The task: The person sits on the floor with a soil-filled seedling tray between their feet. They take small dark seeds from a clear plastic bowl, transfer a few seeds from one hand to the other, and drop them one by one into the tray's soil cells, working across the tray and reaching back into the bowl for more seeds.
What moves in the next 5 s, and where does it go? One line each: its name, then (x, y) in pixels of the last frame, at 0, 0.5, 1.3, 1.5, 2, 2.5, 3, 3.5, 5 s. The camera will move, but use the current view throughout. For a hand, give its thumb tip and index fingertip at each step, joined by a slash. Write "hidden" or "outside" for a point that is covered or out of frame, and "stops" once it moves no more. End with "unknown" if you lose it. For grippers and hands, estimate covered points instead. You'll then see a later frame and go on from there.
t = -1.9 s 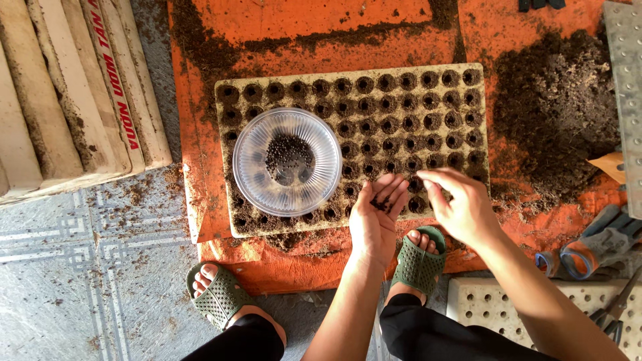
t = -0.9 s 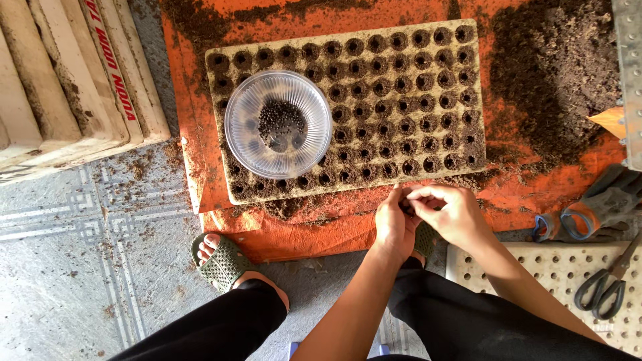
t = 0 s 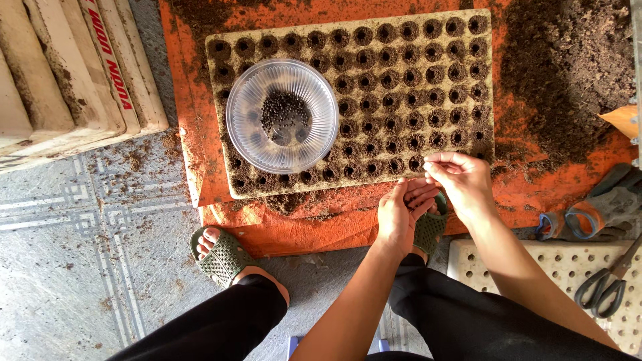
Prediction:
handful of small dark seeds: (409, 206) hidden hidden hidden hidden hidden hidden (411, 122) (381, 108)
left hand: (399, 179)/(426, 182) (389, 175)/(410, 182) (395, 181)/(403, 183) (399, 181)/(407, 183) (418, 176)/(427, 179) (418, 161)/(428, 165) (406, 144)/(426, 145) (394, 105)/(427, 107) (364, 90)/(389, 92)
right hand: (429, 167)/(428, 158) (428, 164)/(425, 155) (453, 158)/(450, 150) (450, 158)/(446, 149) (450, 135)/(445, 128) (447, 110)/(440, 104) (433, 133)/(429, 128) (450, 112)/(431, 123) (438, 38)/(434, 35)

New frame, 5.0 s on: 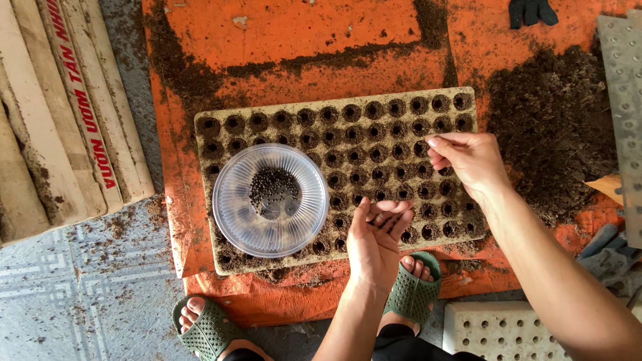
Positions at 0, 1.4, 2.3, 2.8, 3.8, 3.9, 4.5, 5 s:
handful of small dark seeds: (379, 223) (378, 215) (383, 214) (385, 222) (396, 265) (397, 267) (391, 264) (393, 263)
left hand: (361, 201)/(387, 208) (360, 193)/(384, 201) (365, 193)/(389, 200) (370, 201)/(392, 209) (381, 238)/(405, 250) (381, 240)/(406, 252) (375, 235)/(400, 248) (377, 238)/(402, 248)
right hand: (433, 144)/(429, 139) (432, 99)/(430, 93) (451, 91)/(450, 88) (447, 113)/(450, 118) (477, 184)/(471, 175) (472, 182)/(466, 175) (459, 175)/(457, 171) (456, 196)/(454, 193)

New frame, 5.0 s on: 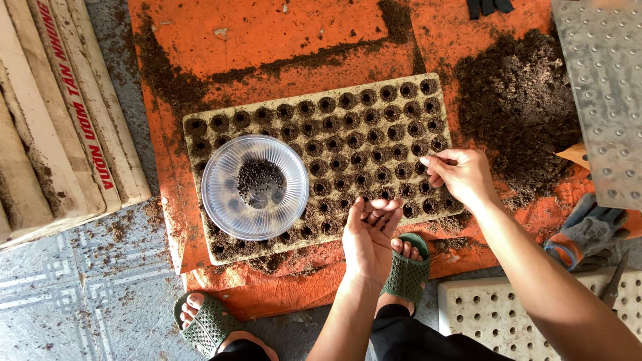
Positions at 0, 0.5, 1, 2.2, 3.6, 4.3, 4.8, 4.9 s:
handful of small dark seeds: (371, 222) (372, 227) (374, 234) (375, 236) (371, 229) hidden hidden hidden
left hand: (355, 201)/(378, 206) (357, 205)/(379, 213) (360, 210)/(381, 218) (362, 213)/(379, 223) (357, 207)/(378, 215) (368, 206)/(395, 198) (390, 217)/(417, 212) (394, 215)/(416, 216)
right hand: (428, 161)/(427, 159) (434, 180)/(432, 181) (458, 206)/(450, 200) (469, 207)/(461, 196) (464, 167)/(453, 161) (391, 241)/(379, 215) (414, 242)/(403, 239) (415, 243)/(406, 236)

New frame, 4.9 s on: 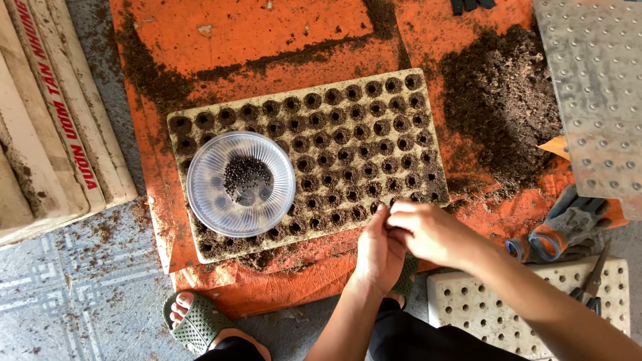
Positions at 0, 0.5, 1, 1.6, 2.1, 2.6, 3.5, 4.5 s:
left hand: (381, 207)/(402, 207) (382, 196)/(401, 203) (380, 180)/(403, 171) (363, 162)/(388, 157) (359, 154)/(381, 147) (352, 162)/(371, 150) (357, 165)/(374, 153) (346, 157)/(366, 145)
right hand: (401, 234)/(393, 227) (393, 221)/(391, 214) (394, 209)/(393, 196) (429, 134)/(430, 130) (422, 115)/(417, 119) (383, 188)/(382, 180) (383, 189)/(382, 181) (383, 177)/(382, 173)

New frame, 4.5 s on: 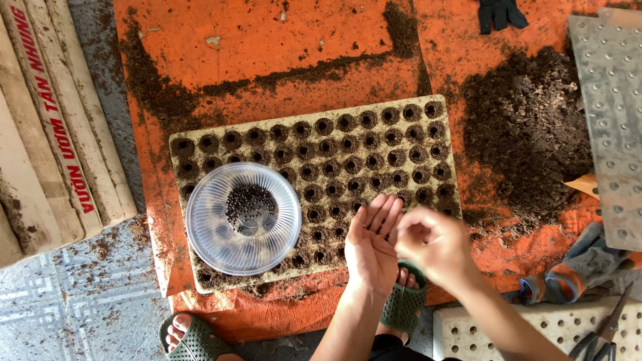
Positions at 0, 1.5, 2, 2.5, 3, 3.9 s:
clear plastic bowl of seeds: (243, 219) (243, 219) (243, 219) (243, 219) (243, 219) (393, 211)
left hand: (359, 210)/(382, 195) (352, 202)/(379, 191) (274, 203)/(305, 191) (248, 241)/(209, 211) (142, 285)/(154, 274) (103, 260)/(142, 249)
right hand: (399, 237)/(399, 233) (441, 113)/(440, 111) (418, 148)/(416, 144) (291, 229)/(297, 208) (427, 250)/(431, 240) (410, 270)/(405, 282)

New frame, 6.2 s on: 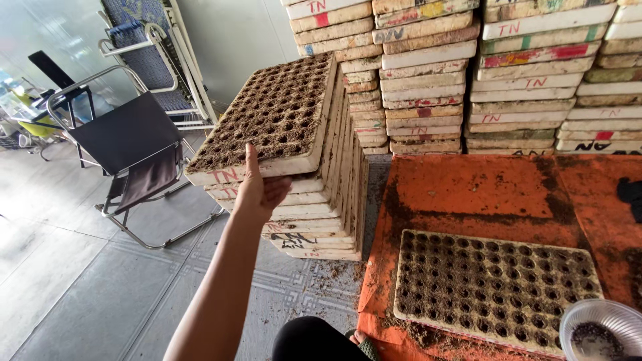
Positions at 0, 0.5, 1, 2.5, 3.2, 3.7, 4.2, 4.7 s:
clear plastic bowl of seeds: (604, 336) (613, 297) (572, 290) (427, 240) (425, 238) (454, 240) (531, 290) (501, 266)
handful of small dark seeds: hidden hidden hidden hidden (411, 260) (414, 265) (400, 285) (404, 279)
left hand: (248, 149)/(272, 173) (309, 303)/(303, 279) (347, 359)/outside (400, 242)/(406, 234) (402, 243)/(407, 242) (404, 247)/(417, 240) (390, 264)/(410, 262) (396, 262)/(415, 254)
right hand: (616, 319)/(613, 329) (641, 306)/(637, 314) (615, 289)/(607, 275) (454, 252)/(454, 225) (455, 252)/(454, 226) (485, 259)/(489, 240) (567, 310)/(578, 317) (410, 293)/(407, 273)

